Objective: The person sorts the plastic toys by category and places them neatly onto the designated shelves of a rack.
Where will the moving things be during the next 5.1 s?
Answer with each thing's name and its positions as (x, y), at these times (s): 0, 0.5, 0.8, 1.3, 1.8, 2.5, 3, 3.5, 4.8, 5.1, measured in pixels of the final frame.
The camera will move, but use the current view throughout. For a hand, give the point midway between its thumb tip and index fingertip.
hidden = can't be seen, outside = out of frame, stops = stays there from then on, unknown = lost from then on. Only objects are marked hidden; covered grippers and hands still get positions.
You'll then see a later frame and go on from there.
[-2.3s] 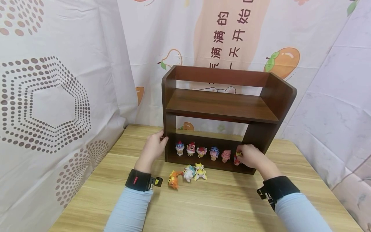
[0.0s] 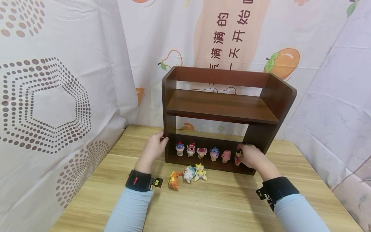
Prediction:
right hand: (243, 155) (244, 150) (241, 148) (236, 150) (234, 152) (230, 159) (225, 165) (221, 166) (204, 177) (204, 177)

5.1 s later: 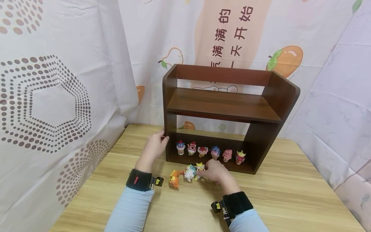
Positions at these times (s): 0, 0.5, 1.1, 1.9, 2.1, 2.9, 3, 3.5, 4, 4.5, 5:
Pikachu figurine in white and yellow pointed-ear hood: (200, 170) (200, 170) (201, 170) (204, 170) (205, 168) (206, 154) (207, 153) (209, 151) (216, 150) (222, 148) (228, 149)
right hand: (205, 176) (205, 176) (206, 176) (209, 174) (208, 169) (209, 158) (209, 157) (213, 153) (218, 152) (226, 150) (231, 151)

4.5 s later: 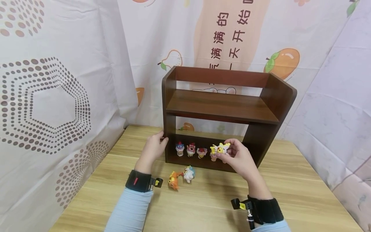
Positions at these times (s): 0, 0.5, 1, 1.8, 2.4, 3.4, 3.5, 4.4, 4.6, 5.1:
Pikachu figurine in white and yellow pointed-ear hood: (221, 149) (227, 150) (234, 145) (250, 127) (257, 110) (254, 103) stops
right hand: (225, 151) (230, 152) (237, 146) (254, 128) (264, 111) (259, 103) stops

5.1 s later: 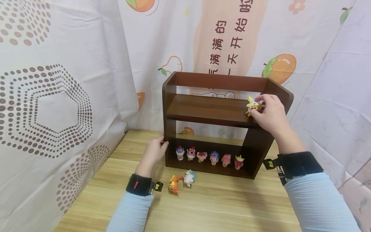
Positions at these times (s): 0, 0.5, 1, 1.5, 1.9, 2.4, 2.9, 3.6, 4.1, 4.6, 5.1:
right hand: (259, 106) (259, 106) (259, 105) (257, 101) (248, 105) (235, 122) (225, 137) (216, 149) (209, 156) (202, 164) (197, 170)

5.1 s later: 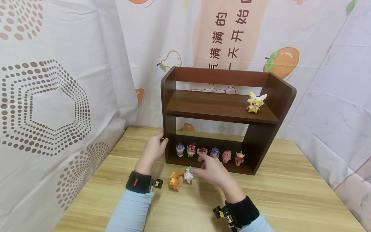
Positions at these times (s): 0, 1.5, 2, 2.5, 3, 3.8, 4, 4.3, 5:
Pikachu figurine in white and blue hood: (188, 175) (188, 173) (189, 172) (188, 171) (188, 171) (192, 167) (193, 164) (195, 160) (201, 152)
right hand: (197, 167) (190, 175) (191, 176) (190, 175) (192, 175) (194, 169) (195, 165) (198, 160) (204, 152)

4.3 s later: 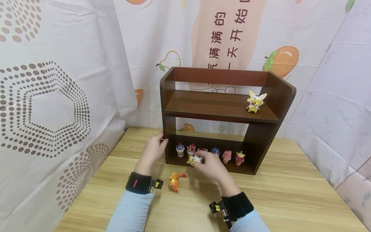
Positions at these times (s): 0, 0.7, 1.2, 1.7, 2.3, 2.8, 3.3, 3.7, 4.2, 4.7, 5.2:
Pikachu figurine in white and blue hood: (195, 160) (201, 152) (206, 147) (213, 143) (218, 140) (219, 137) (223, 132) (229, 128) (234, 117) (235, 106) (234, 102)
right hand: (198, 160) (204, 152) (211, 147) (218, 144) (223, 141) (224, 137) (230, 130) (234, 126) (242, 114) (241, 101) (239, 96)

